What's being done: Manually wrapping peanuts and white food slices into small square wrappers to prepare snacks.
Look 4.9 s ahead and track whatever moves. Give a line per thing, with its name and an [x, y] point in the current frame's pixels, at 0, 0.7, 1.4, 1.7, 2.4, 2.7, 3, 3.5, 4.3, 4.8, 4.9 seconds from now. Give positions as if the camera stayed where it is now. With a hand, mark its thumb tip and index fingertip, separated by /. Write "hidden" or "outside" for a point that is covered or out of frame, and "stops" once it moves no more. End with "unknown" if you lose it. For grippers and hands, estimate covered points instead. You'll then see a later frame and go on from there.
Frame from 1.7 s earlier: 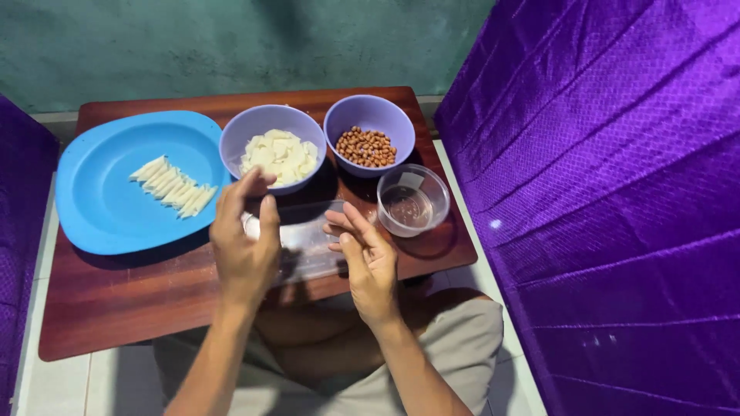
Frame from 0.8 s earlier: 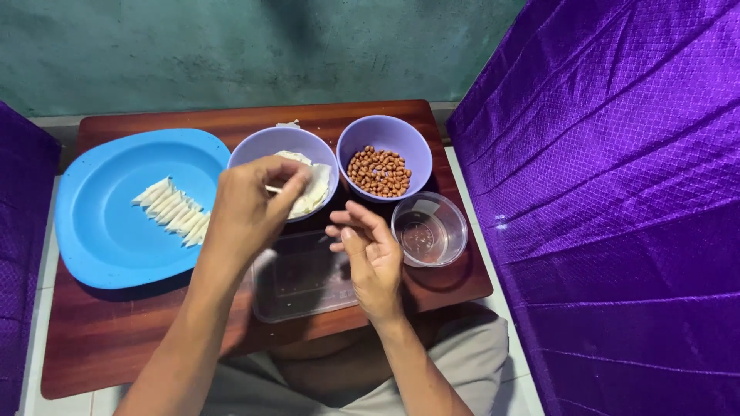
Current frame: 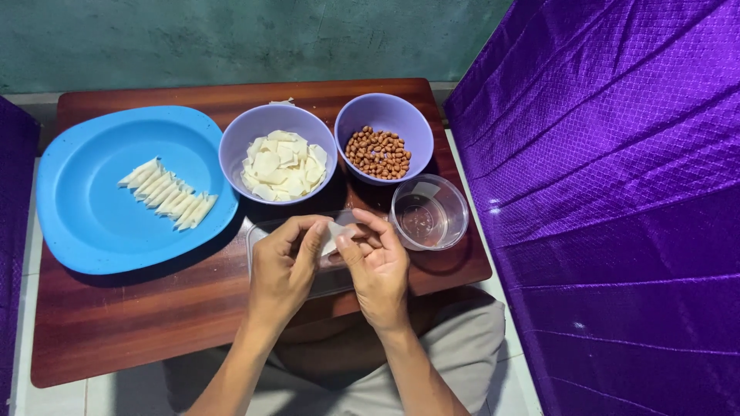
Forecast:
thin white wrapper: [331, 238] [327, 246] [333, 239] [323, 260] [333, 252] [322, 253] [319, 264] stops
left hand: [322, 227]/[333, 224] [315, 237]/[330, 227] [308, 267]/[307, 224] [329, 260]/[327, 244] [319, 251]/[325, 263] [311, 241]/[316, 247] [315, 242]/[318, 248] [311, 240]/[318, 249] [314, 282]/[313, 274] stops
right hand: [338, 241]/[355, 209] [343, 239]/[349, 210] [354, 235]/[355, 212] [336, 252]/[339, 220] [345, 231]/[348, 203] [329, 247]/[340, 210] [325, 256]/[335, 216] [337, 267]/[338, 248] [332, 277]/[320, 272] [336, 286]/[326, 274] [336, 286]/[326, 274]

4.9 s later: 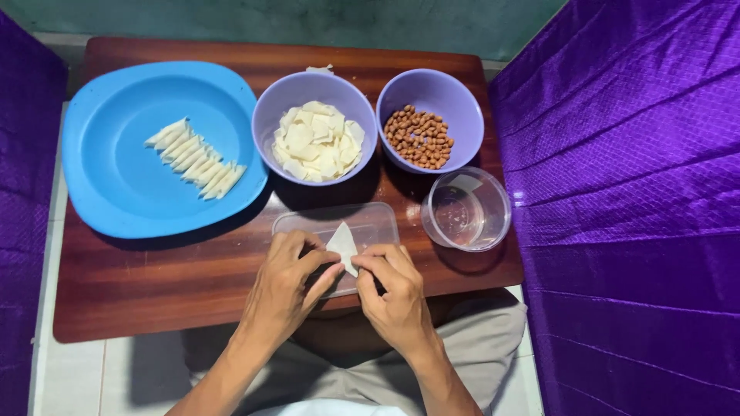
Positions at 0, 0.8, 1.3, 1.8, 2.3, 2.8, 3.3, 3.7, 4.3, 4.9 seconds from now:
left hand: [339, 272]/[336, 260] [397, 178]/[405, 154] [397, 171]/[400, 155] [396, 171]/[402, 154] [397, 170]/[400, 154] [397, 171]/[402, 155] [394, 169]/[399, 154] [351, 269]/[357, 259] [348, 268]/[348, 268] [346, 265]/[347, 265]
right hand: [362, 273]/[353, 260] [404, 160]/[396, 126] [458, 117]/[446, 112] [430, 155]/[427, 154] [429, 136]/[431, 141] [422, 138]/[425, 140] [446, 153]/[445, 152] [381, 269]/[379, 264] [366, 274]/[362, 269] [359, 279]/[356, 268]

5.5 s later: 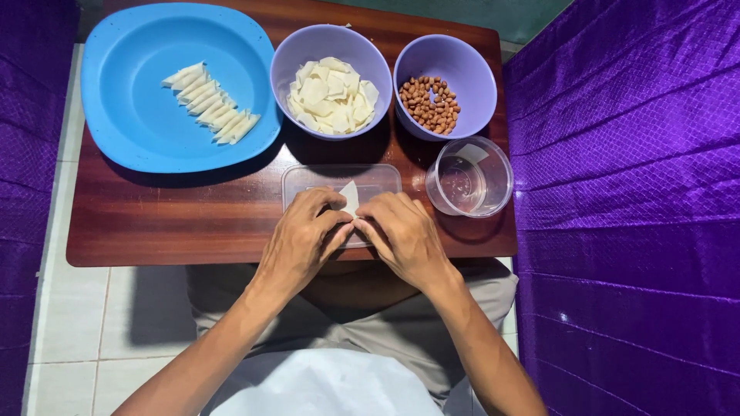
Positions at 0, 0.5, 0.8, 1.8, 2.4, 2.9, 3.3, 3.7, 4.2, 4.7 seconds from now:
left hand: [349, 223]/[348, 219] [347, 223]/[350, 219] [347, 221]/[348, 215] [346, 220]/[348, 216] [347, 221]/[347, 217] [345, 217]/[346, 211] [345, 215]/[346, 210] [345, 210]/[349, 204] [346, 207]/[347, 203] [346, 204]/[346, 201]

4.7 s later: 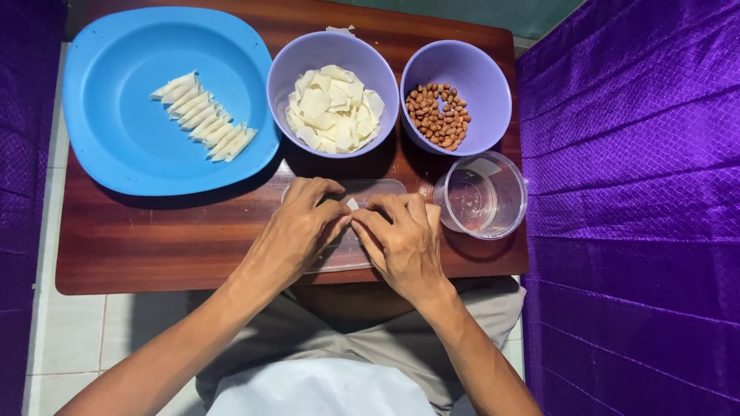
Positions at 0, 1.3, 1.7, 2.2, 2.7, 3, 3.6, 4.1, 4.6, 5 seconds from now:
thin white wrapper: [351, 206] [373, 226] [369, 225] [372, 219] [398, 224] [407, 228] [406, 222] [418, 217] [433, 200] [448, 208]
left hand: [347, 217]/[347, 213] [357, 230]/[371, 208] [365, 234]/[376, 214] [373, 232]/[370, 231] [410, 241]/[400, 238] [419, 248]/[407, 241] [408, 236]/[410, 229] [420, 230]/[420, 226] [429, 214]/[430, 216] [444, 223]/[445, 225]
right hand: [354, 221]/[352, 218] [377, 218]/[363, 235] [375, 221]/[364, 236] [401, 219]/[369, 225] [411, 238]/[399, 226] [413, 238]/[417, 221] [416, 236]/[438, 203] [445, 242]/[441, 224] [490, 196]/[470, 208] [471, 229]/[468, 221]

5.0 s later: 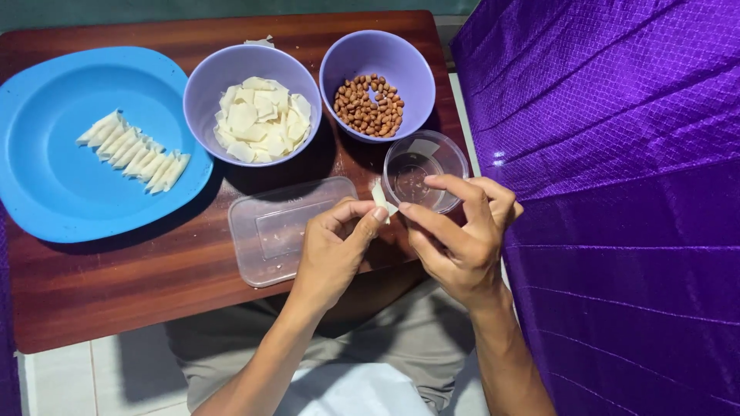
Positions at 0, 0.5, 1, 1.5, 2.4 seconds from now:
thin white wrapper: [383, 201] [388, 213] [386, 213] [381, 214] [355, 221]
left hand: [384, 215]/[388, 217] [390, 222]/[395, 226] [392, 223]/[397, 224] [390, 226]/[388, 217] [366, 234]/[359, 227]
right hand: [406, 217]/[399, 209] [400, 224]/[396, 222] [399, 226]/[393, 226] [400, 233]/[414, 200] [380, 250]/[413, 219]

